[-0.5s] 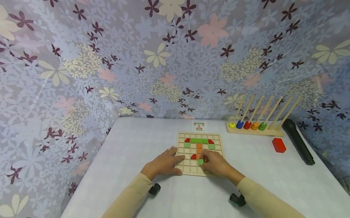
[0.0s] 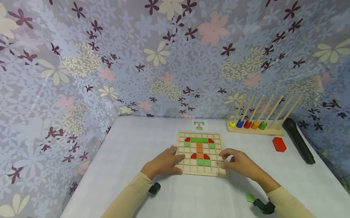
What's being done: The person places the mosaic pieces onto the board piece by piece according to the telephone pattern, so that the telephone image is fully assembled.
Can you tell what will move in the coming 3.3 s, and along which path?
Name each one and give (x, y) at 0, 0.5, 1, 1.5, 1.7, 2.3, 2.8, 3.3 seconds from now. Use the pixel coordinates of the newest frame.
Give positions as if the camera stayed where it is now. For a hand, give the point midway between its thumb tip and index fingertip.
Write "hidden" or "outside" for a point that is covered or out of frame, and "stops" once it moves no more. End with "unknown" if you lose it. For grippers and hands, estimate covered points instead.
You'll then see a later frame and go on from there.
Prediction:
green square mosaic tile: (250, 197) (250, 197) (250, 197) (250, 197) (252, 195) (246, 172) (220, 153) (198, 152)
right hand: (223, 159) (252, 172) (251, 191) (251, 198) (249, 195) (245, 171) (223, 152) (202, 151)

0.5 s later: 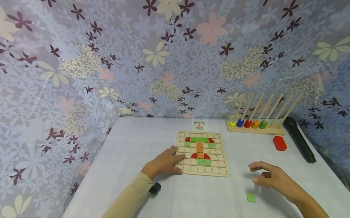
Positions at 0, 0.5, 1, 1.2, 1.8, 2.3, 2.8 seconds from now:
green square mosaic tile: (251, 197) (251, 197) (251, 196) (252, 194) (246, 171) (219, 153) (198, 151)
right hand: (252, 171) (251, 191) (251, 198) (250, 194) (245, 170) (223, 152) (202, 151)

